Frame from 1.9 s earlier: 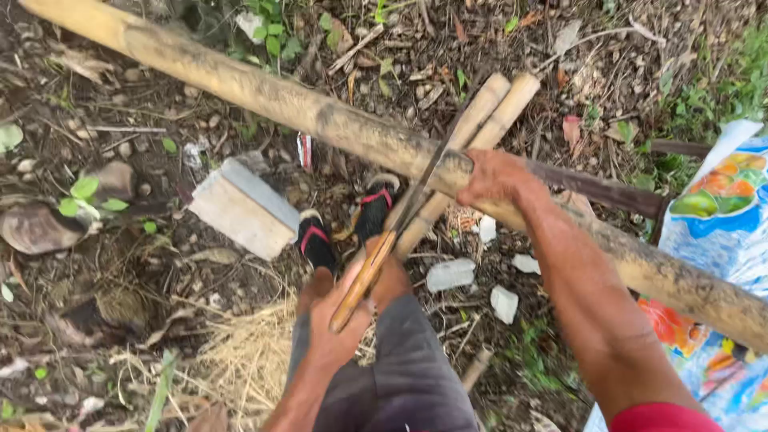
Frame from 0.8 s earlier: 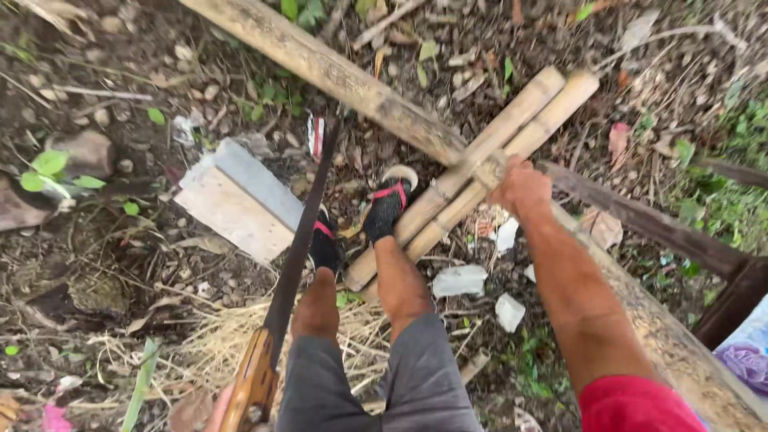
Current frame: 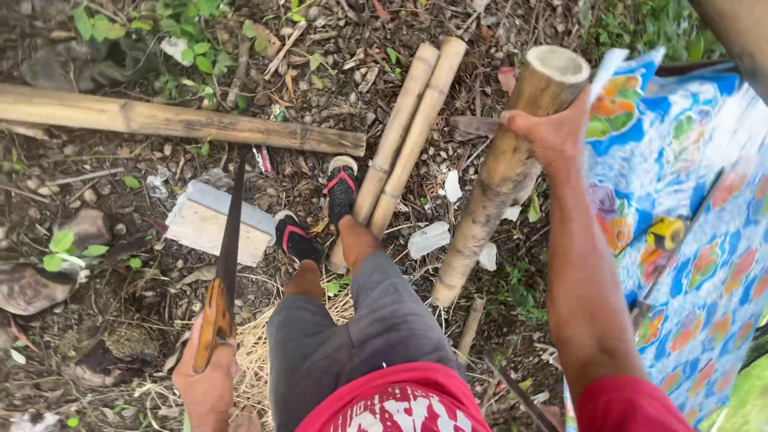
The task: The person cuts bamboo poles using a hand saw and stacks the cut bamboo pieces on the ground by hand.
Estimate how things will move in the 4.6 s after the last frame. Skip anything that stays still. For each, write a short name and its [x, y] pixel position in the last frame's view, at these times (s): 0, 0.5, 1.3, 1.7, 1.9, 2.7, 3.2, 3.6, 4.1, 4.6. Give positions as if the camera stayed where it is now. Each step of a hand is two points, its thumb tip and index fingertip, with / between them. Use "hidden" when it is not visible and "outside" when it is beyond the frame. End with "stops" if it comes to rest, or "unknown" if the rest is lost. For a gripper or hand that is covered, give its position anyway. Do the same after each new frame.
hand saw with wooden handle: [224, 270] [217, 305] [246, 291] [253, 287] [257, 289] [227, 344] [188, 327] [186, 289] [240, 242] [235, 208]
short bamboo piece with dark blotches: [498, 180] [471, 165] [489, 109] stops
short tan bamboo piece: [168, 120] [168, 120] [168, 120] [168, 120] [221, 139] [262, 64] [513, 152] [639, 343] [555, 325] [458, 203]
left hand: [229, 345]/[210, 311] [216, 374]/[194, 339] [253, 352]/[231, 327] [263, 336]/[243, 323] [267, 341]/[247, 327] [237, 409]/[211, 377] [187, 404]/[162, 372] [166, 367]/[148, 319] [218, 304]/[199, 257] [227, 272]/[198, 232]
right hand: [509, 112]/[569, 72] [529, 202]/[548, 182] [382, 180]/[379, 174] [356, 148]/[372, 137] [361, 148]/[366, 151] [397, 141]/[434, 136] [703, 293]/[744, 285] outside [666, 380]/[678, 371] [543, 140]/[552, 120]

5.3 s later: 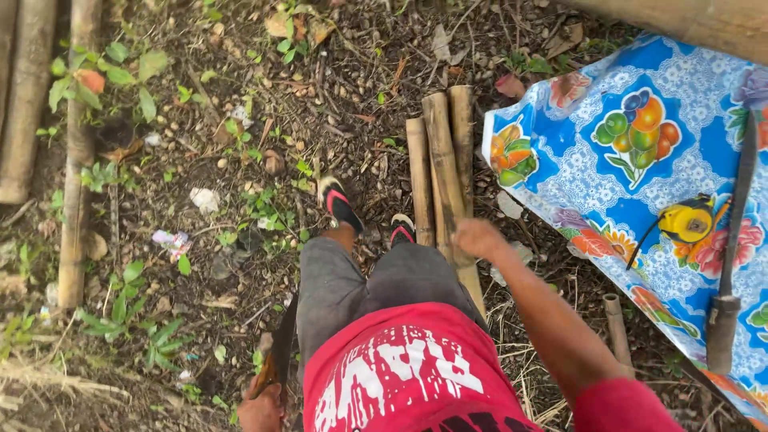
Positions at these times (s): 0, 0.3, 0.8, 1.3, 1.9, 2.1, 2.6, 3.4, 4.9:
hand saw with wooden handle: [278, 350] [250, 288] [202, 22] [237, 54] [239, 39] [249, 53] [261, 7] [230, 8] outside
thick long bamboo pole: hidden outside outside outside outside [521, 20] outside outside outside
long yellowish bamboo pole: [690, 22] [690, 22] [690, 22] [690, 22] [690, 22] [690, 22] [690, 22] [690, 22] [459, 0]
left hand: [276, 381]/[268, 365] [240, 307]/[239, 290] [181, 71]/[181, 44] [223, 89]/[223, 74] [222, 66]/[214, 54] [239, 59]/[234, 52] [247, 20]/[242, 11] [214, 13]/[220, 10] outside
right hand: [454, 237]/[452, 226] [428, 260]/[429, 265] [410, 81]/[413, 67] outside outside outside outside outside outside

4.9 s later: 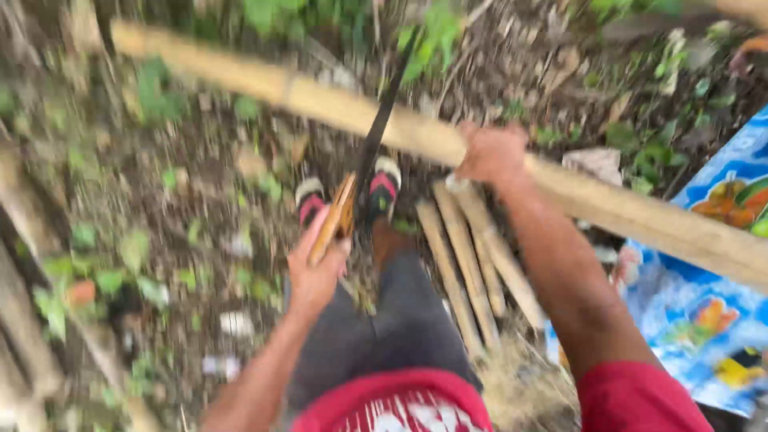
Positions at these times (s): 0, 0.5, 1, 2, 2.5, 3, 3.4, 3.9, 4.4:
hand saw with wooden handle: [362, 168] [389, 214] [387, 220] [395, 202] [384, 246] [393, 172] [374, 205] [403, 154] [385, 197]
long yellowish bamboo pole: [462, 149] [455, 165] [444, 162] stops
left hand: [346, 244]/[330, 207] [371, 294]/[358, 257] [374, 292]/[359, 260] [382, 257]/[371, 220] [349, 324]/[346, 286] [382, 231]/[374, 195] [358, 271]/[348, 235] [396, 211]/[387, 172] [368, 257]/[354, 224]
right hand: [461, 190]/[466, 153] [455, 173]/[476, 147] [439, 147]/[466, 138] [437, 150]/[463, 139] [445, 150]/[470, 141] [440, 188]/[460, 135] [444, 190]/[465, 139] [445, 192]/[469, 143] [450, 190]/[471, 146]

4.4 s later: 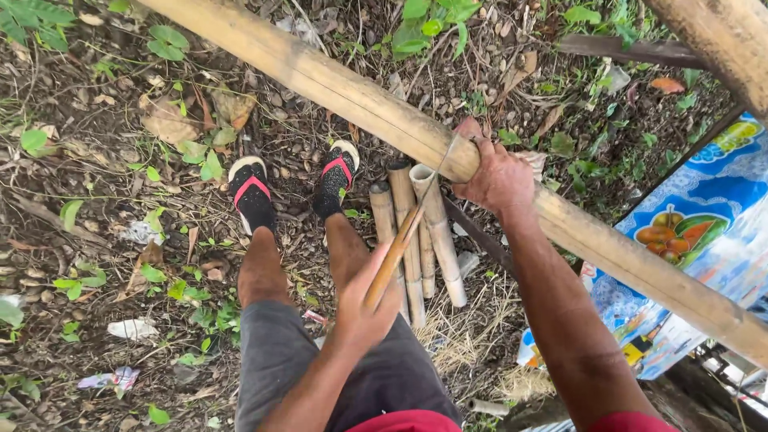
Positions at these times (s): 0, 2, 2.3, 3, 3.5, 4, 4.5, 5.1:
hand saw with wooden handle: [419, 209] [451, 152] [395, 255] [469, 168] [460, 156] [385, 266] [398, 258] [419, 231]
long yellowish bamboo pole: [456, 157] [452, 164] [451, 159] [443, 172] [444, 163] stops
left hand: [389, 277]/[380, 238] [433, 209]/[426, 159] [369, 332]/[362, 287] [444, 236]/[440, 193] [434, 240]/[426, 193] [355, 350]/[349, 305] [373, 341]/[365, 296] [390, 311]/[384, 268]

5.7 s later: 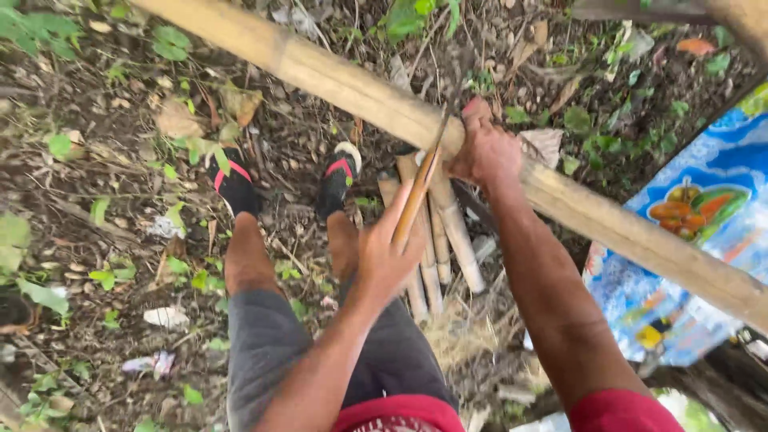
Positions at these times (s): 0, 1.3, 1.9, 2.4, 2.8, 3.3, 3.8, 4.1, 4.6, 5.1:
hand saw with wooden handle: [434, 150] [419, 190] [429, 168] [449, 127] [425, 175] [323, 139] [311, 127] [332, 159] [373, 220] [421, 154]
left hand: [415, 228]/[404, 184] [385, 268]/[387, 229] [398, 244]/[399, 199] [428, 201]/[421, 157] [399, 254]/[394, 212] [301, 222]/[285, 179] [284, 213]/[267, 169] [313, 235]/[293, 197] [341, 298]/[334, 253] [391, 217]/[384, 174]
right hand: [456, 169]/[479, 130] [449, 174]/[475, 131] [447, 175]/[472, 135] [447, 178]/[470, 133] [449, 176]/[473, 133] [446, 175]/[464, 109] [394, 236]/[397, 200] [452, 186]/[483, 123] [444, 177]/[475, 139] [439, 184]/[470, 148]

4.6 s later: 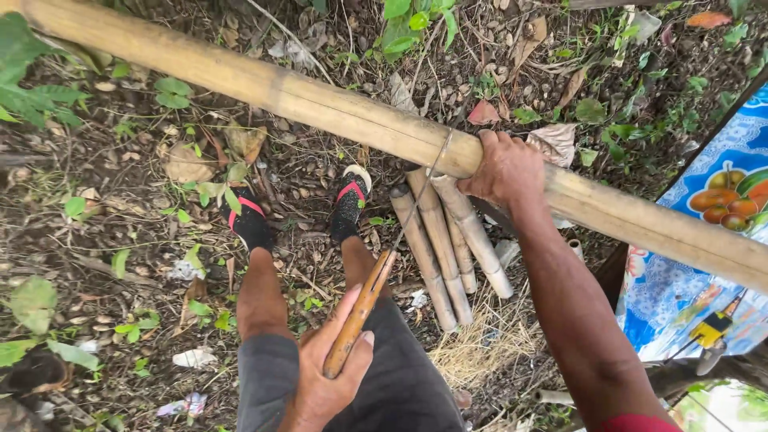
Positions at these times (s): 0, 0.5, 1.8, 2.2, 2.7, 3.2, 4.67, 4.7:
hand saw with wooden handle: [392, 250] [434, 173] [402, 266] [437, 163] [431, 171] [416, 224] [429, 194] [424, 216]
left hand: [368, 339]/[354, 291] [410, 244]/[398, 199] [379, 350]/[365, 305] [415, 253]/[402, 208] [411, 250]/[402, 210] [401, 291]/[387, 247] [412, 278]/[401, 236] [404, 299]/[393, 259]

